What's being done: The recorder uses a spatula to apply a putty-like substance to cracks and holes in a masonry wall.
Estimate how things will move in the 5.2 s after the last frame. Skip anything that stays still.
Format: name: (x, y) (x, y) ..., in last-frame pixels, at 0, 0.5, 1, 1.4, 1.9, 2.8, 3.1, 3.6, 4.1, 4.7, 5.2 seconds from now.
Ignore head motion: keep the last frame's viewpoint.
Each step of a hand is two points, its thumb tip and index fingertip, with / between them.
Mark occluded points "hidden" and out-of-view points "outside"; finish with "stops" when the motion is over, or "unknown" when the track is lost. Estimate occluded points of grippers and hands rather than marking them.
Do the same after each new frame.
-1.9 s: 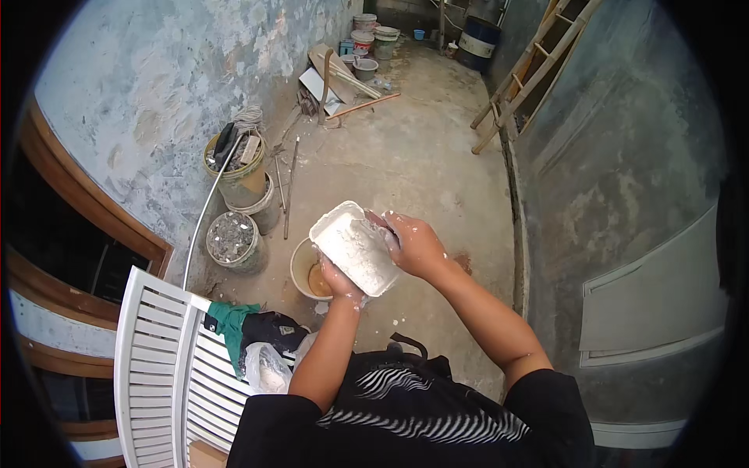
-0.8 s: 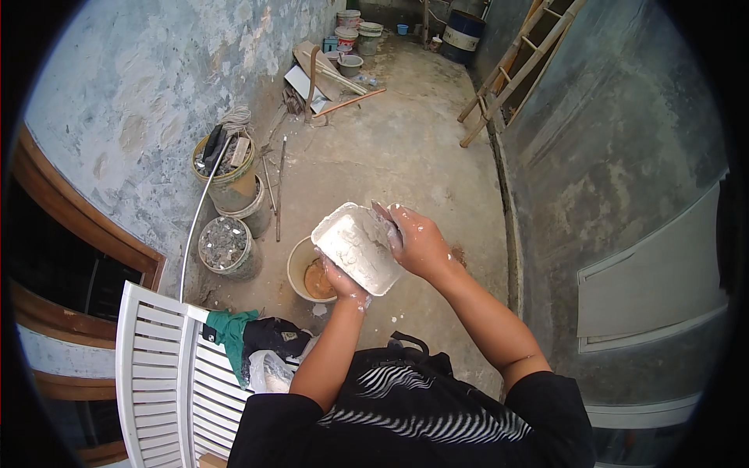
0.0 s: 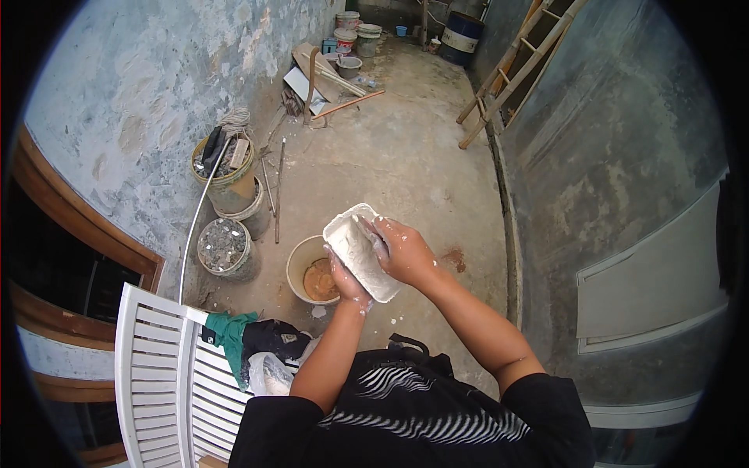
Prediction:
white rectangular putty tray: (362, 253) (412, 239) (490, 213) (513, 191) (509, 149) (489, 90) (484, 81) (456, 59) (432, 47) (424, 33) (409, 23)
red-handled putty spatula: (373, 236) (430, 214) (497, 194) (536, 173) (528, 134) (498, 79) (495, 68) (463, 45) (435, 36) (431, 25) (416, 13)
left hand: (325, 246)/(350, 223) (378, 228)/(400, 211) (467, 194)/(482, 189) (496, 177)/(510, 172) (494, 137)/(503, 133) (479, 83)/(485, 81) (472, 75)/(477, 72) (444, 54)/(449, 52) (422, 42)/(427, 42) (416, 30)/(419, 29) (399, 19)/(404, 18)
right hand: (381, 242)/(375, 218) (437, 219)/(432, 198) (505, 200)/(495, 190) (541, 182)/(536, 169) (529, 140)/(530, 131) (501, 84)/(498, 77) (498, 71)/(495, 65) (465, 47)/(464, 44) (437, 38)/(435, 35) (433, 27)/(430, 24) (418, 14)/(417, 12)

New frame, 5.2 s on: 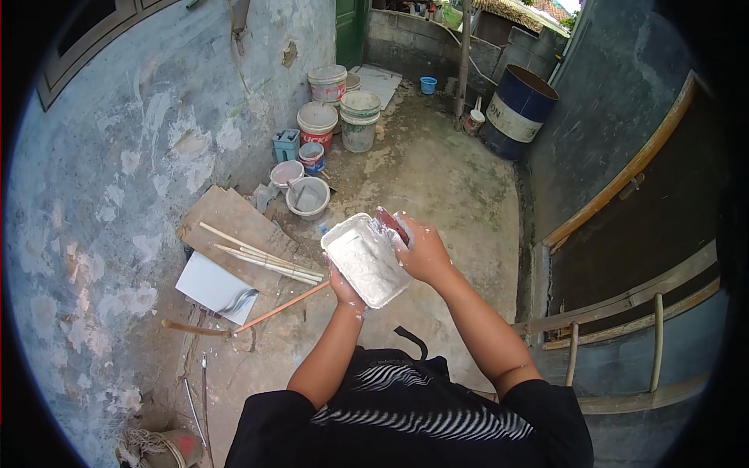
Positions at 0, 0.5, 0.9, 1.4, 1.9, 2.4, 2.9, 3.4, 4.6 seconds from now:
white rectangular putty tray: (365, 260) (355, 197) (382, 155) (424, 126) (430, 95) (425, 79) (429, 76) (415, 70) (352, 51)
red-handled putty spatula: (392, 229) (366, 168) (388, 132) (437, 105) (440, 75) (435, 63) (432, 58) (410, 51) (356, 39)
left hand: (327, 251)/(351, 230) (326, 190)/(346, 177) (357, 147)/(373, 138) (401, 118)/(415, 113) (410, 86)/(423, 85) (407, 71)/(418, 72) (412, 69)/(420, 69) (400, 63)/(407, 63) (341, 52)/(341, 48)
right hand: (396, 242)/(397, 216) (368, 179)/(370, 161) (396, 140)/(390, 127) (441, 109)/(439, 100) (443, 78)/(443, 73) (438, 64)/(437, 62) (437, 60)/(433, 57) (416, 52)/(409, 50) (361, 41)/(355, 37)

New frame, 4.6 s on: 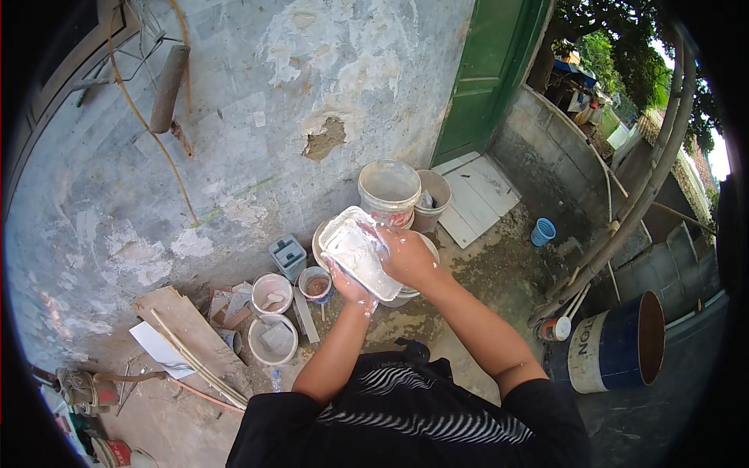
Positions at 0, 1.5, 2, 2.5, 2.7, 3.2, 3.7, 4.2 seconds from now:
white rectangular putty tray: (360, 253) (332, 244) (333, 248) (333, 252) (336, 254) (341, 257) stops
red-handled putty spatula: (372, 239) (334, 241) (330, 242) (350, 236) (350, 232) (352, 236) (362, 239) (354, 246)
left hand: (324, 255)/(345, 229) (297, 254)/(315, 225) (296, 258)/(314, 229) (294, 263)/(314, 230) (299, 263)/(317, 232) (307, 261)/(326, 233) (310, 259)/(332, 234) (314, 257)/(335, 234)
right hand: (382, 251)/(378, 227) (349, 252)/(335, 232) (349, 247)/(333, 226) (361, 249)/(349, 223) (358, 250)/(355, 219) (360, 251)/(356, 223) (369, 252)/(367, 231) (363, 260)/(358, 236)

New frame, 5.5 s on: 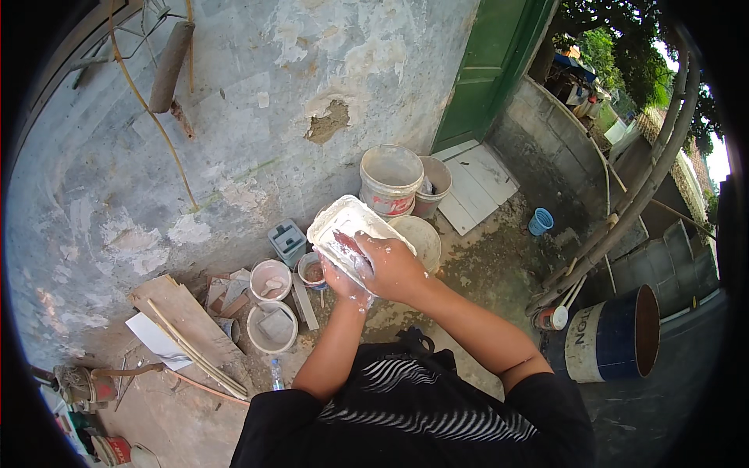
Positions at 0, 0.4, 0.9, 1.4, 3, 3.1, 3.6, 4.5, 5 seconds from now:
white rectangular putty tray: (356, 240) (347, 244) (343, 245) (343, 245) (343, 250) (343, 250) (339, 257) (341, 252) (340, 249)
red-handled putty spatula: (351, 250) (356, 239) (355, 236) (354, 240) (342, 256) (342, 256) (344, 240) (362, 218) (357, 227)
left hand: (315, 249)/(333, 223) (316, 249)/(332, 223) (310, 251)/(328, 223) (312, 252)/(329, 224) (314, 260)/(328, 237) (314, 261)/(329, 237) (309, 262)/(322, 238) (301, 257)/(327, 226) (304, 253)/(328, 224)
right hand: (364, 267)/(357, 240) (367, 256)/(359, 228) (369, 249)/(352, 223) (363, 252)/(350, 226) (350, 268)/(345, 243) (350, 267)/(346, 244) (354, 254)/(347, 225) (371, 233)/(367, 205) (368, 242)/(361, 215)

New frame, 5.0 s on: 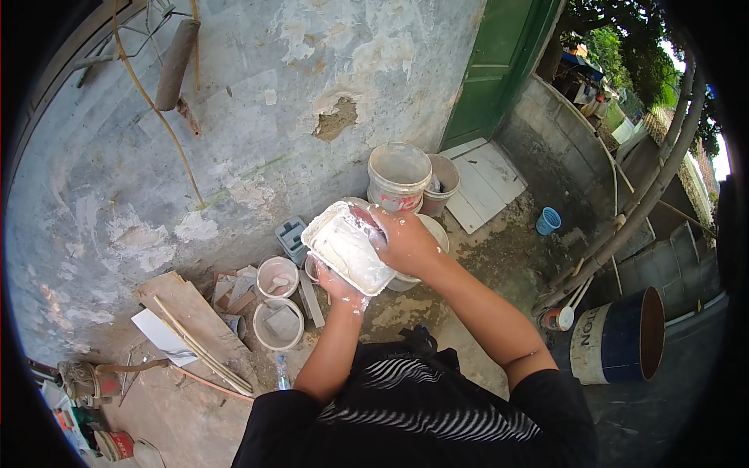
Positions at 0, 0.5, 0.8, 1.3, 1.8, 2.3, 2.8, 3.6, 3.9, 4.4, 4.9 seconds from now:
red-handled putty spatula: (366, 226) (374, 225) (370, 235) (364, 235) (352, 234) (363, 218) (357, 219) (365, 228) (372, 206) (365, 220) (382, 215)
right hand: (377, 240)/(370, 214) (382, 236)/(373, 212) (379, 239)/(370, 219) (373, 248)/(362, 224) (365, 242)/(351, 221) (375, 231)/(363, 209) (372, 232)/(359, 209) (375, 242)/(367, 214) (381, 224)/(377, 194) (372, 236)/(373, 210) (387, 229)/(384, 203)

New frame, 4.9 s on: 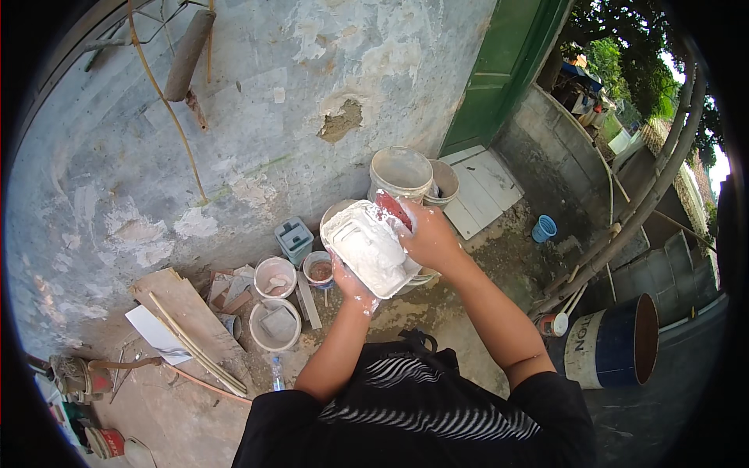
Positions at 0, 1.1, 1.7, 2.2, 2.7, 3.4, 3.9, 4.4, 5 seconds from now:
white rectangular putty tray: (369, 248) (373, 248) (374, 249) (366, 244) (362, 237) (350, 236) (361, 242) (356, 239) (364, 242)
red-handled putty spatula: (392, 215) (385, 233) (393, 220) (379, 234) (363, 241) (353, 245) (370, 222) (393, 214) (375, 219)
left hand: (330, 245)/(356, 221) (335, 246)/(360, 223) (335, 244)/(359, 221) (332, 242)/(354, 217) (325, 240)/(347, 216) (314, 241)/(335, 216) (322, 239)/(348, 214) (316, 244)/(342, 211) (321, 246)/(345, 217)
right hand: (397, 229)/(394, 204) (395, 241)/(393, 215) (398, 234)/(399, 207) (385, 250)/(383, 220) (374, 256)/(371, 224) (363, 256)/(356, 228) (378, 234)/(370, 208) (399, 228)/(397, 199) (384, 230)/(378, 205)

